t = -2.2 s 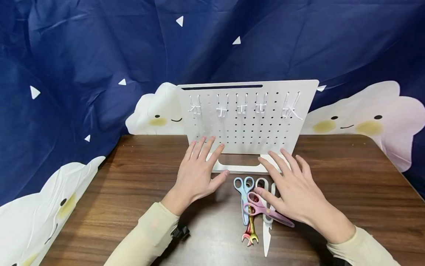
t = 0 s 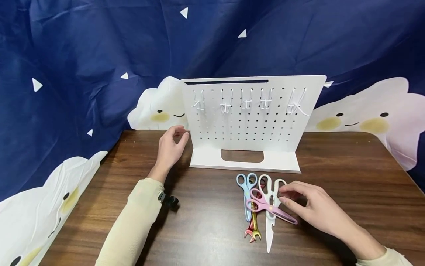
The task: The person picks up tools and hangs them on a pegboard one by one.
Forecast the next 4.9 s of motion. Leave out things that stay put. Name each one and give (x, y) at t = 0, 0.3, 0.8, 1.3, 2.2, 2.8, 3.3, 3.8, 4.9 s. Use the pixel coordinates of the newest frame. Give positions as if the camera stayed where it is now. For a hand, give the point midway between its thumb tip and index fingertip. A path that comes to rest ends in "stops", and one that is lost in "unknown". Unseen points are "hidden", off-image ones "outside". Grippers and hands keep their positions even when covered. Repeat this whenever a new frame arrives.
pink scissors: (270, 208) (270, 208) (271, 208) (272, 207) (272, 186) (263, 168) (254, 158) (242, 151) (215, 140)
left hand: (191, 131) (192, 130) (194, 128) (201, 130) stops
right hand: (284, 196) (286, 203) (284, 211) (286, 217) (284, 195) (274, 176) (265, 167) (254, 158) (227, 147)

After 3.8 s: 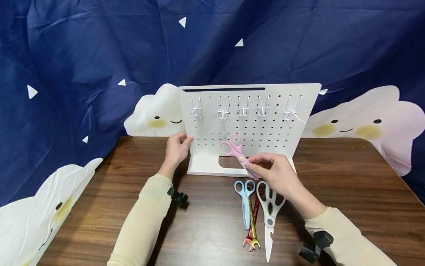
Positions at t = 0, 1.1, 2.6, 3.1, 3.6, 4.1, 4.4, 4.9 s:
pink scissors: (240, 157) (213, 146) (198, 132) (200, 127) (197, 125) stops
right hand: (252, 164) (224, 153) (209, 139) (211, 135) (215, 135) (226, 142) (231, 147) (242, 153)

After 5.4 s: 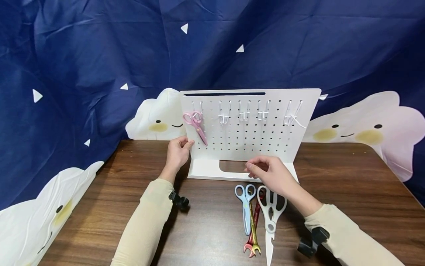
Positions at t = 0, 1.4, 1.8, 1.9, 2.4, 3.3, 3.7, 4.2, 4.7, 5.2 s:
white kitchen scissors: (270, 223) (270, 223) (270, 223) (270, 223) (270, 225) (277, 219) (282, 219) (282, 218) (282, 212) (277, 202)
right hand: (252, 166) (270, 194) (275, 202) (277, 205) (282, 216) (286, 213) (288, 212) (287, 210) (286, 204) (279, 193)

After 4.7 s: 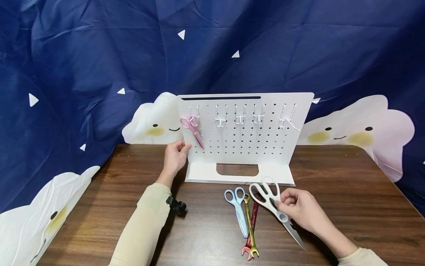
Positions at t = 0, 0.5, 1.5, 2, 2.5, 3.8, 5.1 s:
white kitchen scissors: (278, 213) (273, 204) (262, 186) (251, 176) (243, 169) (230, 159) (223, 145)
right hand: (283, 205) (275, 194) (263, 175) (253, 166) (246, 159) (235, 151) (231, 141)

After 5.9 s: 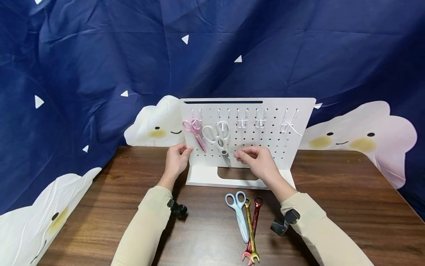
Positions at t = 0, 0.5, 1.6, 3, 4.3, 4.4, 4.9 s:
red wrench: (254, 228) (254, 228) (254, 228) (253, 228) (270, 223) (269, 221) (267, 209)
right hand: (242, 153) (251, 163) (261, 190) (260, 211) (265, 207) (265, 205) (265, 196)

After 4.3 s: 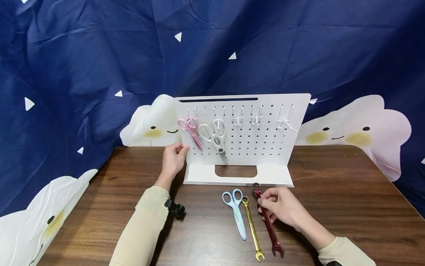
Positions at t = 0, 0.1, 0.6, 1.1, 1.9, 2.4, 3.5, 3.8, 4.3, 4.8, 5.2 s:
red wrench: (268, 219) (267, 217) (264, 206) (261, 192) (255, 174) (252, 163) (246, 151) (244, 148) (241, 143) (240, 140) (236, 138)
right hand: (263, 204) (262, 202) (262, 193) (260, 178) (256, 160) (253, 152) (247, 141) (247, 139) (245, 136) (246, 135) (247, 140)

